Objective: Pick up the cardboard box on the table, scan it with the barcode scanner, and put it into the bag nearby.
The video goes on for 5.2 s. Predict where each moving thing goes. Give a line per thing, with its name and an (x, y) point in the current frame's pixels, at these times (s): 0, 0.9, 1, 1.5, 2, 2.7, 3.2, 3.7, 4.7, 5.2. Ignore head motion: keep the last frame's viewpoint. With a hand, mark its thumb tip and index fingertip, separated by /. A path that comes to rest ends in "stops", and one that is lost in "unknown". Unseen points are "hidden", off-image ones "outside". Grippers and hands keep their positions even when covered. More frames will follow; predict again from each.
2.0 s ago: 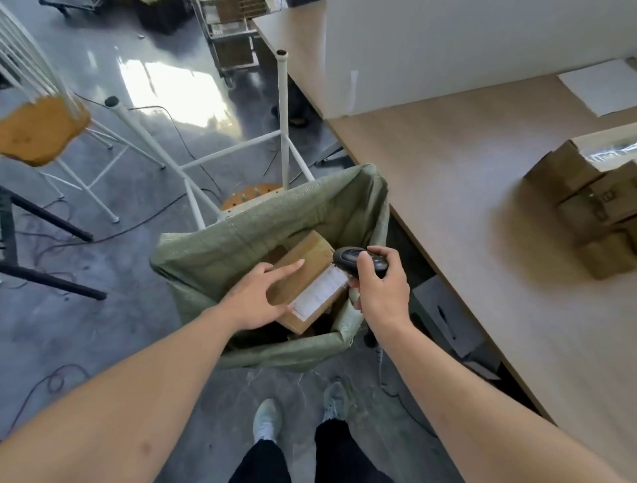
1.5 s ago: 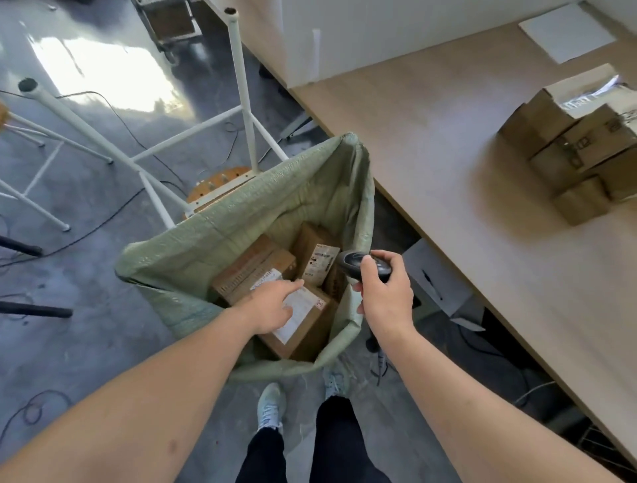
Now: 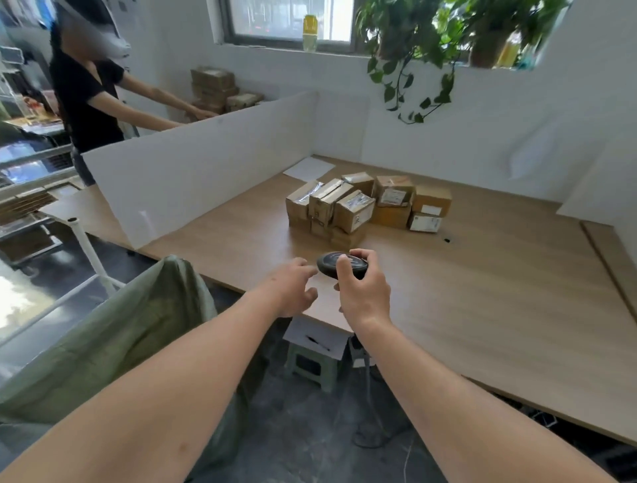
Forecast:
black barcode scanner: (341, 265) (465, 177) (469, 170) (476, 172) (461, 191) (468, 189) (474, 195) (484, 241) (447, 287) (432, 280)
small box with orange tape and white label: (431, 201) (431, 201) (431, 201) (431, 201) (434, 202) (440, 204) (440, 211) (433, 262) (402, 296) (384, 283)
left hand: (317, 288)/(319, 265) (435, 196)/(435, 189) (437, 191)/(438, 185) (451, 182)/(448, 176) (439, 203)/(444, 185) (452, 200)/(450, 183) (453, 206)/(452, 187) (454, 259)/(443, 236) (411, 291)/(397, 270) (391, 291)/(384, 264)
right hand: (340, 255)/(347, 252) (466, 168)/(467, 175) (470, 161)/(472, 169) (477, 167)/(479, 170) (462, 187)/(465, 189) (469, 185)/(473, 187) (476, 189)/(480, 193) (484, 233)/(486, 239) (447, 280)/(450, 283) (432, 271)/(433, 278)

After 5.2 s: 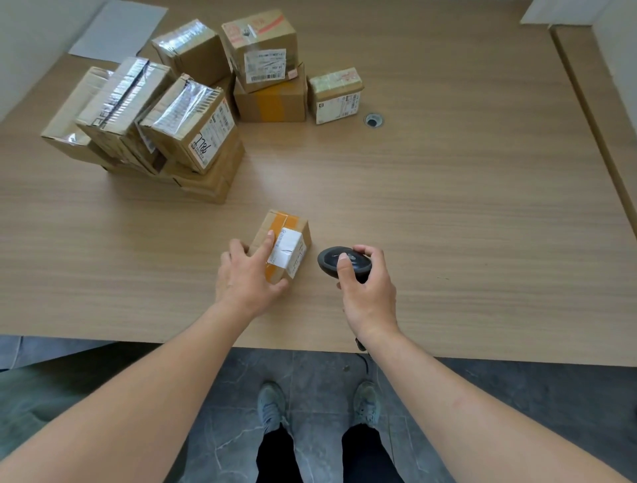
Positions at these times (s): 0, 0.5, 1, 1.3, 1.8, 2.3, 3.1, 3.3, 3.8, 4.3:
black barcode scanner: (344, 263) (310, 248) (263, 212) (214, 188) (86, 335) outside outside outside outside outside
small box with orange tape and white label: (283, 246) (261, 240) (216, 191) (170, 160) (28, 343) outside outside outside outside outside
left hand: (289, 277)/(268, 228) (242, 250)/(251, 214) (200, 202)/(206, 154) (159, 176)/(144, 107) (40, 357)/outside outside outside outside outside outside
right hand: (340, 253)/(348, 249) (301, 245)/(312, 233) (255, 215)/(270, 187) (196, 182)/(224, 155) (59, 334)/(80, 299) outside outside outside outside outside

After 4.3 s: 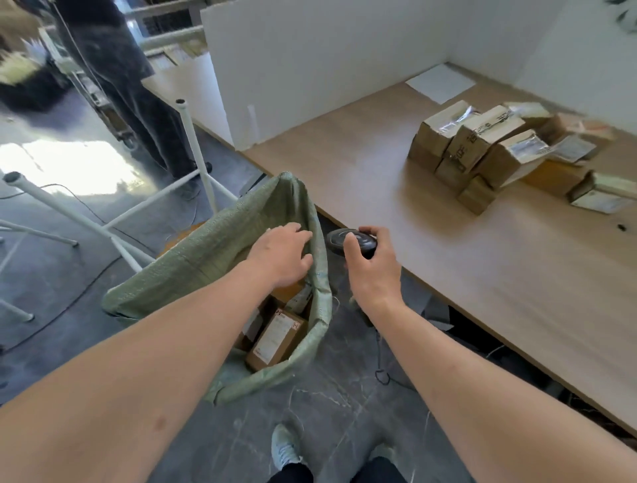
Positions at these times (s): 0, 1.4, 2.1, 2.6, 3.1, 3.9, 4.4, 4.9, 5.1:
black barcode scanner: (350, 242) outside outside outside outside outside outside outside outside
small flat box with pale tape and white label: (602, 193) (602, 193) (602, 193) (612, 195) (625, 211) outside outside outside outside
left hand: (313, 252)/(310, 226) outside (633, 193)/(631, 179) (611, 197)/(630, 182) (625, 205)/(635, 190) outside outside outside outside
right hand: (349, 233)/(359, 231) outside outside outside outside outside outside outside outside

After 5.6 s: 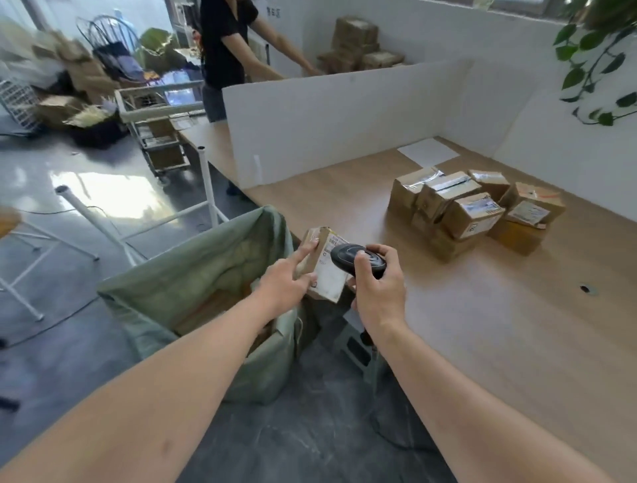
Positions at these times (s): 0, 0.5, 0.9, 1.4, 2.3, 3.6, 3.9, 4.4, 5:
black barcode scanner: (357, 260) (252, 267) (250, 268) (251, 276) (326, 232) outside (626, 161) (577, 200) (576, 214)
small flat box with pale tape and white label: (324, 264) (215, 274) (228, 298) (226, 326) (186, 335) hidden hidden hidden hidden
cardboard box with red stripe: (532, 204) (532, 204) (532, 204) (532, 204) (532, 204) (532, 204) (532, 204) (537, 201) (548, 204)
left hand: (317, 275)/(320, 238) (213, 285)/(214, 256) (222, 305)/(224, 281) (228, 314)/(235, 298) (293, 236)/(310, 210) (602, 172)/(606, 160) (575, 170)/(580, 161) (534, 203)/(546, 190) (546, 204)/(555, 186)
right hand: (358, 251)/(363, 247) (250, 260)/(259, 256) (250, 262)/(255, 258) (251, 272)/(257, 268) (325, 221)/(340, 221) outside (631, 153)/outside (580, 195)/(584, 198) (577, 212)/(582, 212)

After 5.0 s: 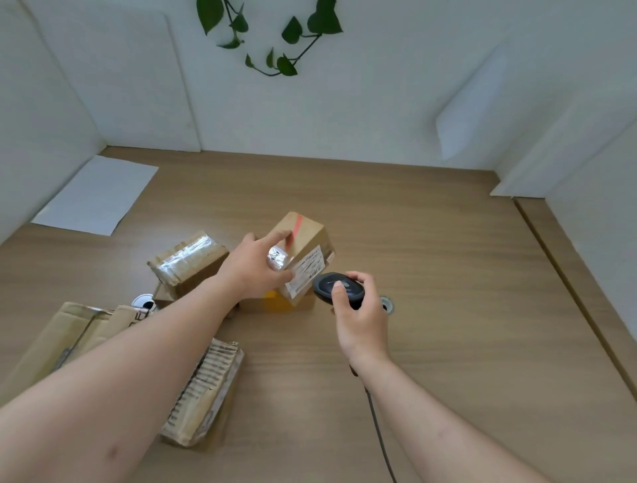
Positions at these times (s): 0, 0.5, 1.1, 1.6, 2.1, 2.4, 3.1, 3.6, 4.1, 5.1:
black barcode scanner: (338, 290) (421, 376) outside outside outside outside outside outside outside hidden
cardboard box with red stripe: (298, 256) (340, 315) (398, 470) outside outside outside outside outside outside hidden
left hand: (294, 272)/(289, 228) (338, 333)/(332, 286) outside/(417, 457) outside outside outside outside outside outside unknown
right hand: (337, 285)/(343, 281) (425, 375)/(422, 355) outside outside outside outside outside outside unknown

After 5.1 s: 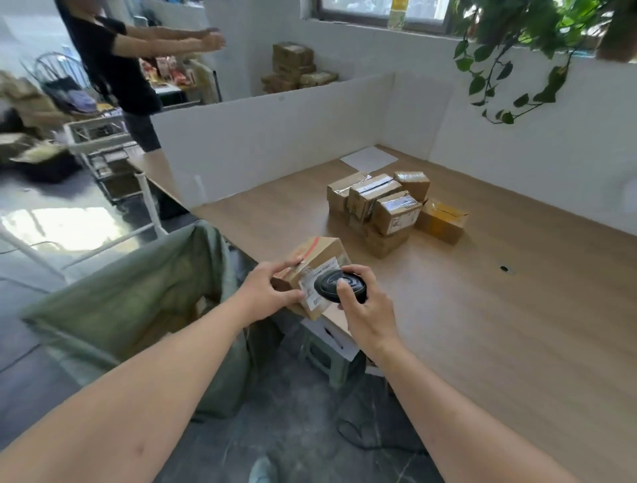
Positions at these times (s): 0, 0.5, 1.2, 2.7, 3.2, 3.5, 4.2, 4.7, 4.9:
black barcode scanner: (340, 286) (204, 289) (179, 280) (274, 228) (385, 221) (420, 209) (428, 207) (454, 223) (471, 231)
cardboard box with red stripe: (314, 276) (186, 287) (177, 288) hidden hidden hidden hidden hidden hidden
box with shiny clear tape and handwritten label: (396, 212) (396, 212) (396, 212) (396, 212) (396, 212) (396, 212) (400, 212) (416, 224) (428, 233)
left hand: (308, 293)/(303, 259) (177, 305)/(176, 275) (170, 299)/(174, 280) (262, 242)/(269, 226) (362, 231)/(363, 220) (392, 217)/(392, 205) (401, 216)/(403, 198) (424, 218)/(423, 199) (433, 222)/(434, 202)
right hand: (339, 279)/(340, 268) (200, 285)/(204, 274) (176, 277)/(182, 270) (272, 220)/(282, 217) (383, 213)/(390, 211) (419, 200)/(424, 202) (429, 198)/(432, 206) (455, 214)/(457, 221) (474, 222)/(475, 227)

